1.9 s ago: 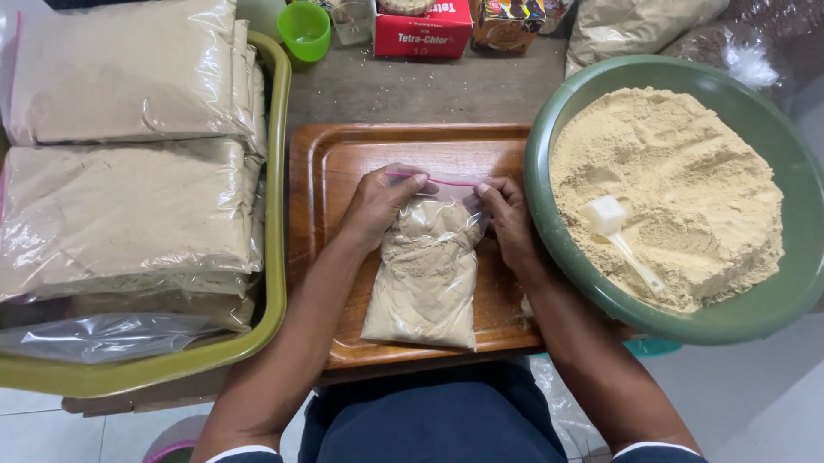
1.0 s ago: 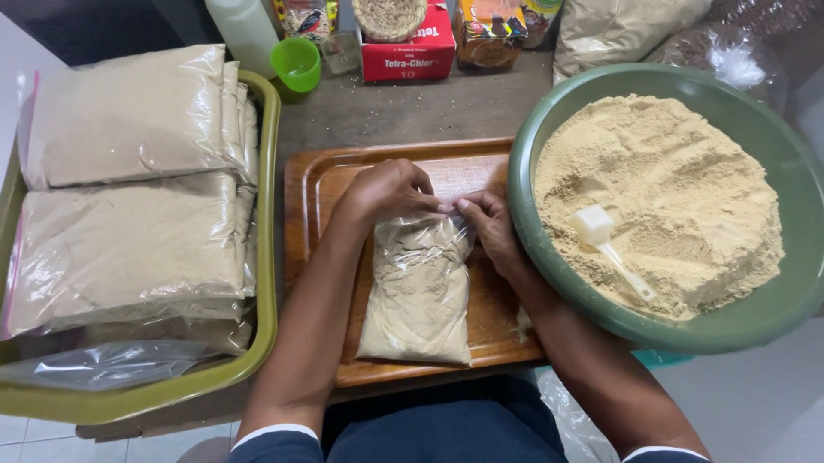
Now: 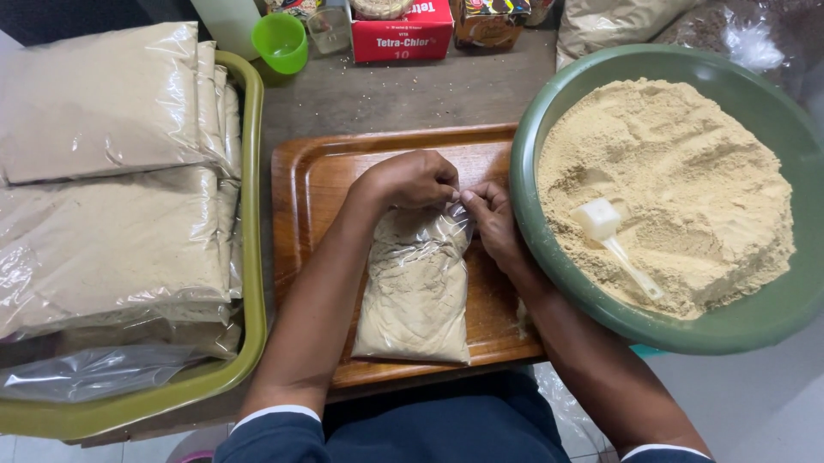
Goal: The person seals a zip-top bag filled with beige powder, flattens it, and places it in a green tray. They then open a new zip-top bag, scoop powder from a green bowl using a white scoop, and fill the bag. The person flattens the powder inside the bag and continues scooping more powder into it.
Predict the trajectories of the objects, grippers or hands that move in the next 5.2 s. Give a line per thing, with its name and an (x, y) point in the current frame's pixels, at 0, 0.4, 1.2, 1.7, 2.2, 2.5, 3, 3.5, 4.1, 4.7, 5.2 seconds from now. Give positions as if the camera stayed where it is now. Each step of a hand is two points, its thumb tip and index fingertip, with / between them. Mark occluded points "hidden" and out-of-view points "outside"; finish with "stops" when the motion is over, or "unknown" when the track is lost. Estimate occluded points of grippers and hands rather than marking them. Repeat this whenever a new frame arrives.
left hand: (455, 197)/(451, 202) (446, 197)/(445, 204) (436, 198)/(433, 202) (426, 197)/(422, 201) (422, 201)/(419, 201) (417, 199)/(414, 200) (404, 198)/(402, 199) (398, 200)/(401, 194) (389, 188)/(392, 187) (388, 187)/(392, 185) (376, 184)/(382, 177)

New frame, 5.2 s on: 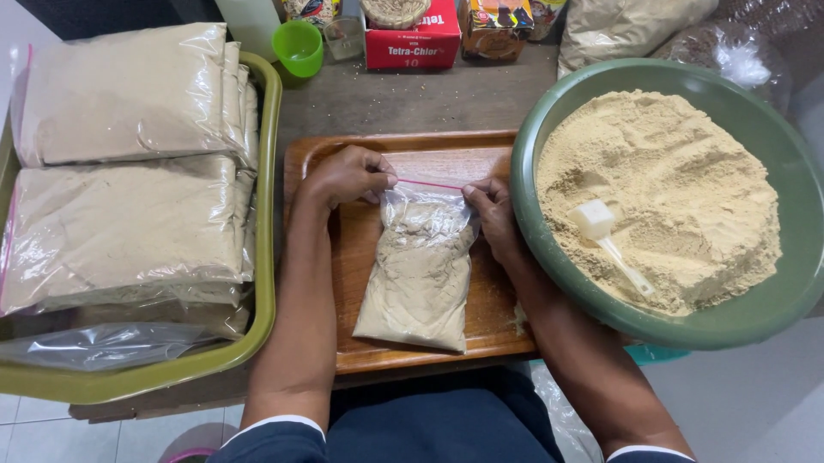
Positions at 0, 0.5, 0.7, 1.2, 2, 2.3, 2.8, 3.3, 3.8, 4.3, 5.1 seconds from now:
left hand: (387, 183)/(392, 176) (394, 189)/(401, 181) (396, 191)/(401, 182) (404, 191)/(407, 182) (391, 189)/(394, 185) (379, 185)/(385, 183) (390, 191)/(396, 177) (400, 187)/(406, 184) (378, 186)/(382, 185) (409, 192)/(406, 176) (413, 182)/(413, 185)
right hand: (466, 186)/(467, 185) (441, 196)/(441, 188) (433, 188)/(433, 188) (416, 187)/(417, 184) (415, 186)/(417, 185) (417, 186)/(417, 186) (423, 184)/(422, 181) (415, 186)/(415, 185) (431, 188)/(433, 186) (440, 184)/(441, 181) (433, 224)/(444, 227)

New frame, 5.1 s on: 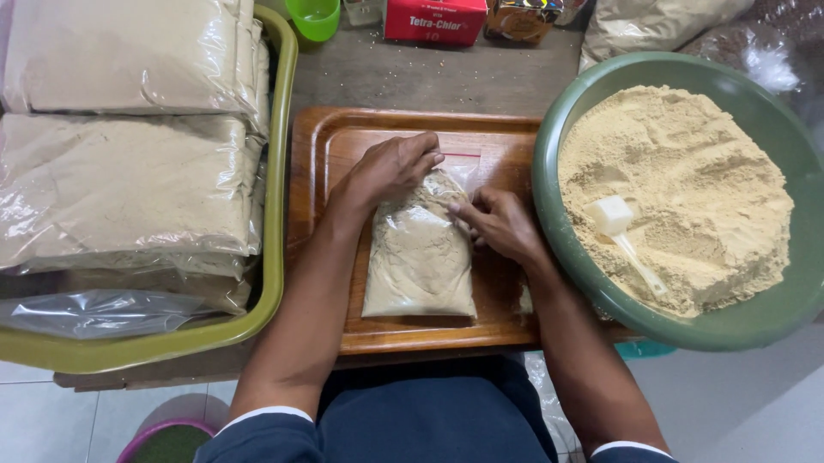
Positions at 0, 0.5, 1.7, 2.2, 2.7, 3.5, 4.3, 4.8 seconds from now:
zip-top bag of beige powder: (422, 237) (417, 233) (452, 219) (446, 204) (431, 185) (425, 180) (417, 208) (427, 215)
left hand: (434, 161)/(432, 165) (431, 149)/(426, 161) (417, 112)/(442, 142) (445, 159)/(449, 160) (406, 127)/(423, 133) (374, 130)/(379, 129) (439, 224)/(434, 181) (419, 191)/(406, 161)
right hand: (448, 207)/(458, 210) (429, 239)/(436, 213) (485, 179)/(453, 187) (475, 169)/(452, 175) (454, 218)/(452, 204) (474, 206)/(475, 194) (436, 251)/(454, 197) (453, 213)/(472, 173)

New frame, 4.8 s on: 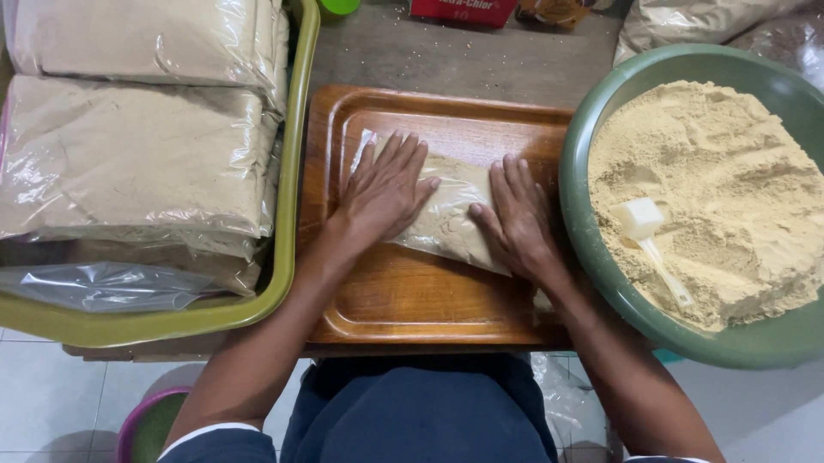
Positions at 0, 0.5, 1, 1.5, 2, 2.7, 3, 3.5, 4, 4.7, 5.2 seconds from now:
zip-top bag of beige powder: (443, 208) (430, 247) (425, 254) (433, 187) (428, 231) (434, 243) (431, 255) (438, 251) (450, 233) (447, 226) (441, 221)
left hand: (437, 183)/(425, 151) (430, 212)/(400, 197) (417, 267)/(393, 221) (404, 180)/(399, 179) (428, 242)/(411, 211) (434, 212)/(403, 202) (441, 220)/(410, 215) (438, 257)/(418, 232) (422, 200)/(391, 153) (406, 208)/(400, 190) (388, 186)/(387, 179)
right hand: (470, 208)/(493, 166) (471, 240)/(479, 211) (467, 228)/(473, 213) (480, 199)/(485, 208) (469, 257)/(480, 220) (477, 213)/(509, 171) (479, 228)/(486, 194) (488, 218)/(518, 159) (490, 214)/(498, 192) (515, 174)/(512, 176) (506, 179)/(486, 187)

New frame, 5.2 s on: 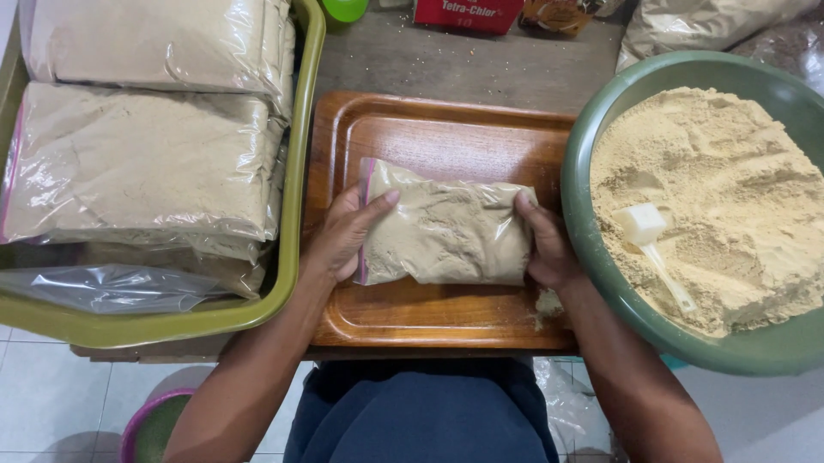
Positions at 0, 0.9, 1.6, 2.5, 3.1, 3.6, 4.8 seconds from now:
zip-top bag of beige powder: (445, 229) (443, 227) (442, 230) (443, 220) (441, 220) (438, 224) (465, 233)
left hand: (393, 193)/(391, 186) (389, 202)/(380, 165) (439, 216)/(417, 181) (433, 276)/(416, 189) (401, 222)/(381, 178) (375, 213)/(368, 179) (391, 223)/(383, 187)
right hand: (510, 188)/(491, 195) (409, 270)/(425, 207) (457, 236)/(473, 192) (432, 279)/(442, 201) (411, 281)/(417, 215) (378, 272)/(385, 207) (450, 266)/(475, 203)

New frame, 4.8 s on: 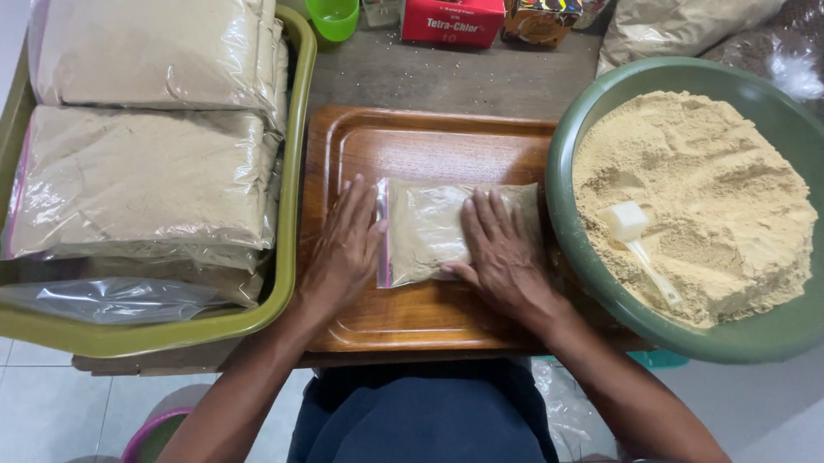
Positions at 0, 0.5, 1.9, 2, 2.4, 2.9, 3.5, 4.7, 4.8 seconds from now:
zip-top bag of beige powder: (457, 233) (449, 233) (446, 230) (447, 230) (448, 238) (444, 244) (347, 275) (127, 161) (128, 159)
left hand: (385, 224)/(377, 191) (454, 273)/(444, 210) (388, 229)/(355, 194) (387, 224)/(346, 193) (407, 233)/(389, 223) (397, 233)/(384, 219) (261, 293)/(236, 252) (14, 113)/outside outside
right hand: (444, 267)/(466, 204) (443, 289)/(450, 220) (516, 246)/(540, 215) (517, 239)/(544, 214) (498, 240)/(508, 226) (495, 248)/(501, 243) (459, 256)/(470, 248) (153, 233)/(107, 176) (168, 237)/(119, 180)

